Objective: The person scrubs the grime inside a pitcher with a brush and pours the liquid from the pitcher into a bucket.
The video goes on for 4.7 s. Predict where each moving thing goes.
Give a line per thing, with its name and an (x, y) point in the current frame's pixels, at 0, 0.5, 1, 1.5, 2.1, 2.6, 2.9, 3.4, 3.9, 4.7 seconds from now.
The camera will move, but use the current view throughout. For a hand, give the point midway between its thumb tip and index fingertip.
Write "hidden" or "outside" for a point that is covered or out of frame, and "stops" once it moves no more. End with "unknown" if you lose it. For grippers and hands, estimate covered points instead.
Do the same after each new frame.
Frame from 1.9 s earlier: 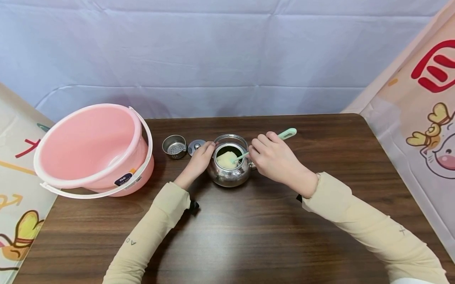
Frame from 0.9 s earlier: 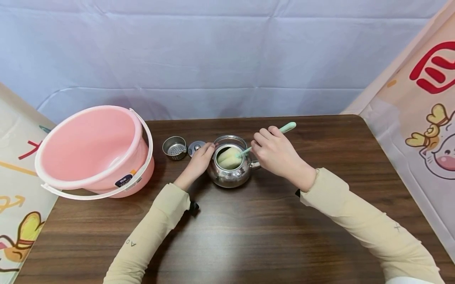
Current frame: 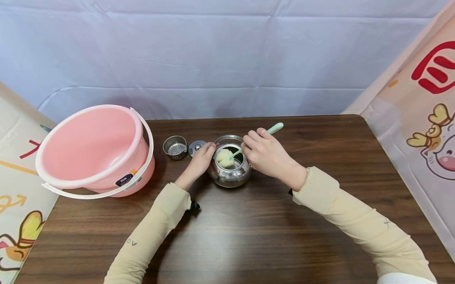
yellow sponge brush with green handle: (239, 151) (242, 149) (248, 150) (251, 153) (250, 157) (242, 157) (240, 152) (244, 149) (248, 148) (241, 149)
right hand: (253, 144) (256, 143) (262, 144) (264, 148) (263, 152) (255, 152) (253, 148) (256, 146) (261, 146) (255, 145)

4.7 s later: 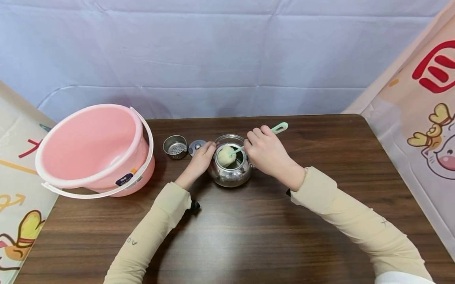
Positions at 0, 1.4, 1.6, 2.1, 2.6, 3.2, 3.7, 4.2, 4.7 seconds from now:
yellow sponge brush with green handle: (241, 149) (246, 157) (248, 157) (251, 154) (249, 151) (242, 149) (245, 149) (251, 152) (250, 155)
right hand: (255, 145) (257, 152) (259, 151) (263, 148) (260, 144) (253, 143) (258, 143) (263, 145) (264, 149)

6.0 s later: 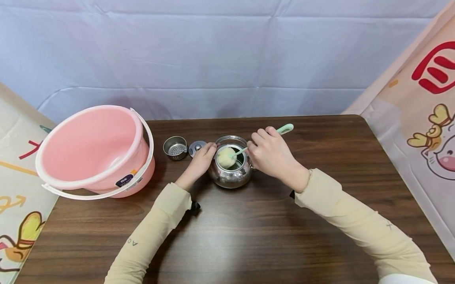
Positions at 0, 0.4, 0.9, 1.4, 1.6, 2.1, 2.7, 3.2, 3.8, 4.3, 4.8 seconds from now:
yellow sponge brush with green handle: (244, 150) (248, 150) (251, 151) (259, 148) (259, 148) (264, 145) (278, 137) (294, 128) (318, 129) (332, 137) (339, 146)
right hand: (256, 146) (261, 146) (265, 147) (272, 143) (272, 143) (278, 140) (296, 134) (314, 130) (335, 135) (349, 143) (356, 154)

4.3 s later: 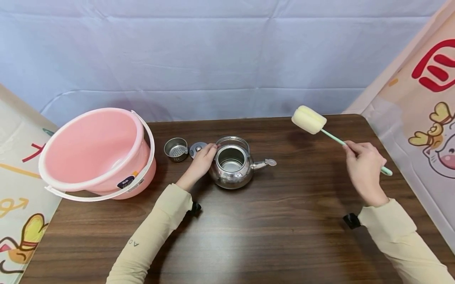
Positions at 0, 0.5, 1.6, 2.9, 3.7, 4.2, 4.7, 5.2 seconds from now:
yellow sponge brush with green handle: (332, 136) (340, 146) (338, 156) stops
right hand: (349, 143) (357, 153) (354, 161) (289, 143) (267, 151) (264, 155) stops

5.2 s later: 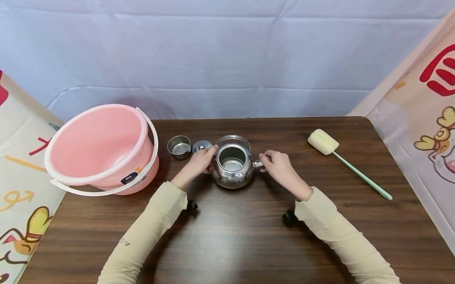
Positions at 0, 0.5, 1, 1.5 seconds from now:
stainless steel teapot pitcher: (232, 165) (227, 155) (215, 135) (195, 117)
left hand: (223, 150) (215, 140) (200, 117) (175, 99)
right hand: (264, 157) (260, 146) (251, 124) (232, 108)

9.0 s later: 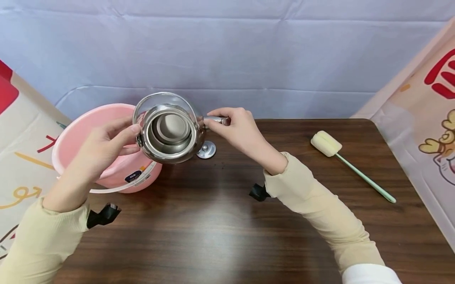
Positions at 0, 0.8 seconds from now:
stainless steel teapot pitcher: (170, 132) (203, 142)
left hand: (147, 122) (184, 130)
right hand: (210, 119) (239, 132)

